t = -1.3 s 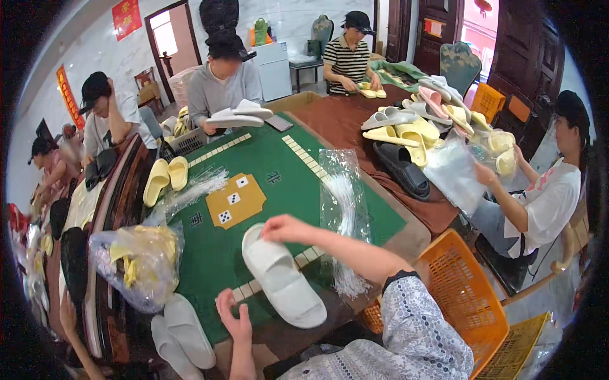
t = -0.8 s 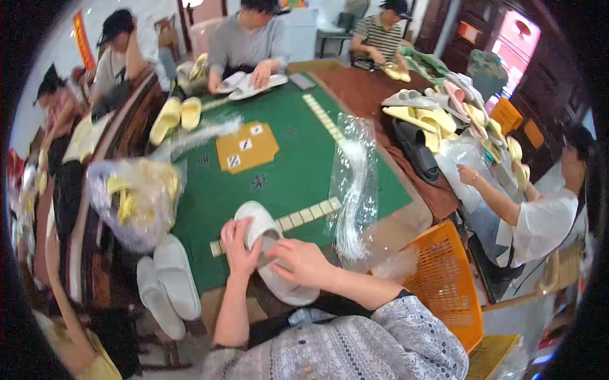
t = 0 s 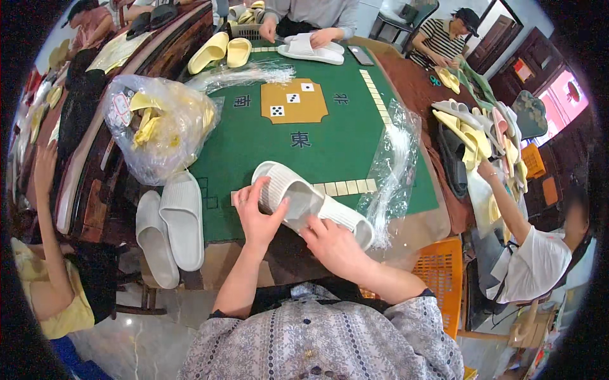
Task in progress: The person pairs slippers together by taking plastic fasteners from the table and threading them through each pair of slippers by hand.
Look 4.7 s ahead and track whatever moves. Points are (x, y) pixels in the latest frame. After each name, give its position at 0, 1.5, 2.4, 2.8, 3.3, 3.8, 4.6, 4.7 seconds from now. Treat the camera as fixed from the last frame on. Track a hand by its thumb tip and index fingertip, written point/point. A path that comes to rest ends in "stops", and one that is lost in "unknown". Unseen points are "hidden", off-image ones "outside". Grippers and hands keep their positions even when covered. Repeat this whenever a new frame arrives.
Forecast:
white slide slipper (left foot): (289, 197) (290, 229) (295, 229) stops
thin white plastic fastener: hidden hidden (388, 237) (377, 247) (331, 241) (198, 243) (318, 257) (315, 261)
left hand: (285, 201)/(268, 181) (277, 213)/(277, 190) (284, 215)/(282, 193) (293, 220)/(286, 197) (316, 249)/(320, 245) (178, 256)/(189, 258) (301, 247)/(305, 246) (298, 242)/(301, 243)
right hand: (315, 243)/(309, 232) (333, 261)/(337, 248) (391, 241)/(394, 239) (379, 249)/(384, 250) (340, 242)/(345, 235) (370, 210)/(380, 199) (329, 272)/(330, 266) (329, 280)/(331, 277)

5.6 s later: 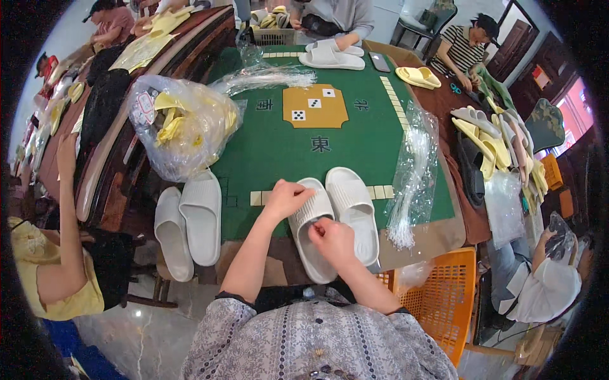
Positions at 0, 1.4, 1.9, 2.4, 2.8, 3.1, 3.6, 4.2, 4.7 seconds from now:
white slide slipper (right foot): (354, 215) (354, 215) (354, 215) (354, 214) (351, 229) (351, 230) (351, 234) (345, 243) (345, 243)
thin white plastic fastener: (313, 217) (304, 185) (305, 183) (342, 197) (338, 206) (336, 198) (339, 203) (328, 206) (318, 182)
left hand: (311, 192)/(303, 191) (302, 185)/(298, 184) (302, 182)/(300, 180) (337, 180)/(335, 178) (337, 199)/(337, 201) (332, 191)/(333, 191) (336, 196)/(338, 196) (319, 179)/(323, 180) (315, 177)/(320, 177)
right hand: (311, 227)/(317, 230) (412, 251)/(412, 251) (397, 234)/(393, 237) (350, 212)/(352, 213) (338, 228)/(337, 228) (338, 230)/(337, 228) (334, 235)/(332, 238) (342, 236)/(346, 233) (322, 186)/(324, 179)

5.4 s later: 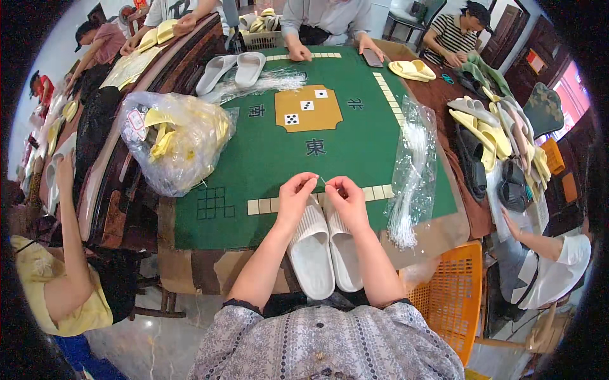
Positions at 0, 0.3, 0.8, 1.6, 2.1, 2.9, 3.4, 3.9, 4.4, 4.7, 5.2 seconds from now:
white slide slipper (left foot): (310, 250) (310, 250) (310, 250) (310, 250) (310, 250) (310, 242) (269, 254) (198, 255) (176, 237) (176, 235) (174, 232)
white slide slipper (right foot): (344, 249) (344, 249) (344, 249) (344, 249) (344, 249) (348, 234) (310, 247) (225, 236) (210, 227) (207, 226) (206, 223)
thin white plastic fastener: (322, 180) (320, 181) (322, 184) (313, 184) (335, 182) (349, 172) hidden hidden hidden hidden hidden
left hand: (314, 180)/(316, 176) (313, 180)/(316, 178) (317, 183)/(319, 182) (308, 185)/(308, 186) (323, 197)/(317, 187) (342, 232)/(332, 216) (299, 248)/(292, 231) (211, 241)/(198, 231) (193, 226)/(186, 215) (191, 229)/(180, 214) (203, 237)/(188, 215)
right hand: (328, 187)/(328, 185) (326, 188)/(325, 187) (328, 188)/(328, 188) (318, 188)/(319, 186) (338, 179)/(339, 182) (352, 175)/(353, 177) (354, 211)/(352, 209) (336, 232)/(336, 229) (338, 232)/(338, 231) (333, 233)/(334, 232) (331, 234)/(332, 231)

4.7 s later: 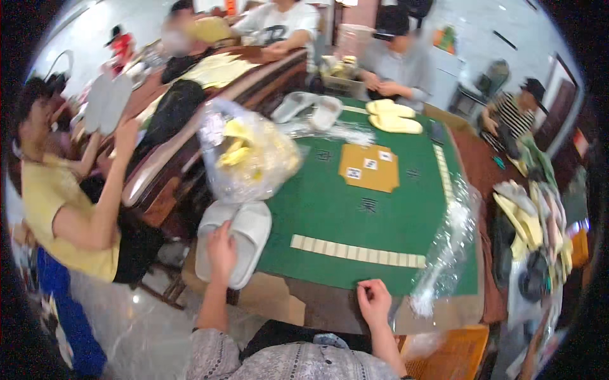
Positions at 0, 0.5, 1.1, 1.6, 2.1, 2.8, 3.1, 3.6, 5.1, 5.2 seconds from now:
black slide slipper (left foot): (502, 249) (502, 249) (502, 249) (502, 249) (503, 246) (498, 228) (452, 258) (356, 271) (343, 287) (343, 288)
black slide slipper (right foot): (501, 263) (501, 263) (501, 263) (501, 263) (502, 259) (513, 242) (473, 264) (467, 285) (377, 283) (382, 284)
left hand: (232, 239)/(228, 222) (243, 251)/(237, 226) (342, 279)/(346, 266) (342, 279)/(346, 267) (341, 279)/(345, 268) (345, 281)/(347, 266) (357, 311)/(359, 259) (302, 258)/(302, 248) (341, 242)/(342, 236) (340, 242)/(341, 236)
right hand: (362, 288)/(363, 287) (361, 288)/(362, 286) (371, 294)/(373, 291) (489, 270)/(497, 272) (496, 254)/(510, 247) (507, 248)/(507, 246) (477, 265)/(475, 257) (477, 281)/(478, 280) (368, 287)/(372, 278) (397, 289)/(401, 283)

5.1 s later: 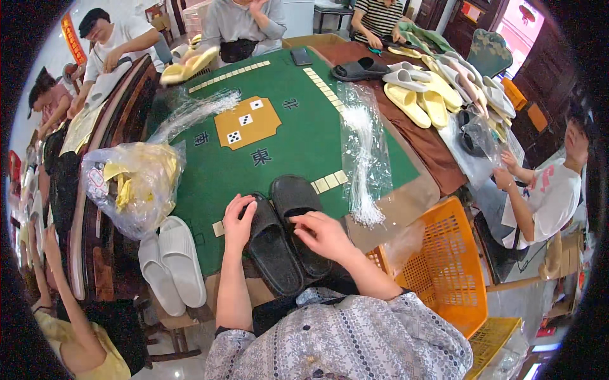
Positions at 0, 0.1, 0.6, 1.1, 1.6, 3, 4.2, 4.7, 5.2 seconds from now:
black slide slipper (right foot): (301, 222) (303, 221) (303, 221) (303, 221) (303, 221) (303, 221) (303, 221) (303, 221) (317, 226)
thin white plastic fastener: hidden hidden (372, 204) (376, 205) (305, 256) (267, 229) (259, 197) (260, 196) (301, 200)
left hand: (253, 205)/(252, 199) (253, 206)/(251, 200) (254, 208)/(252, 203) (254, 208)/(251, 203) (299, 262)/(298, 255) (245, 210)/(243, 214) (258, 198)/(254, 202) (258, 195)/(254, 195) (294, 196)/(291, 195)
right hand: (301, 229)/(299, 219) (329, 215)/(330, 207) (376, 205)/(380, 205) (384, 203)/(380, 207) (307, 244)/(303, 252) (285, 243)/(291, 244) (386, 231)/(387, 232) (340, 228)/(335, 224) (308, 224)/(312, 223)

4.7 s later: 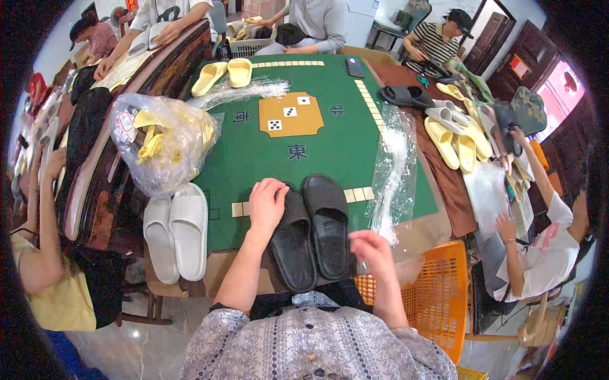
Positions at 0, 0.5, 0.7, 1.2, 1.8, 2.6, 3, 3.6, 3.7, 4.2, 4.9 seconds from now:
black slide slipper (right foot): (327, 226) (337, 233) (337, 238) (332, 237) (329, 253) stops
thin white plastic fastener: (288, 189) (326, 204) (328, 211) (318, 196) (304, 191) (309, 187) (308, 190) (308, 188) (308, 188) (308, 189) (312, 192)
left hand: (287, 187)/(282, 186) (321, 198)/(318, 196) (324, 207)/(319, 204) (315, 197)/(314, 195) (302, 184)/(304, 181) (302, 186)/(303, 183) (303, 187)/(304, 185) (303, 187)/(304, 184) (303, 187)/(304, 184) (303, 188)/(304, 184) (306, 193)/(307, 190)
right hand: (358, 241)/(353, 236) (325, 229)/(330, 229) (325, 234)/(326, 236) (325, 243)/(326, 238) (307, 200)/(310, 198) (312, 194)/(314, 194) stops

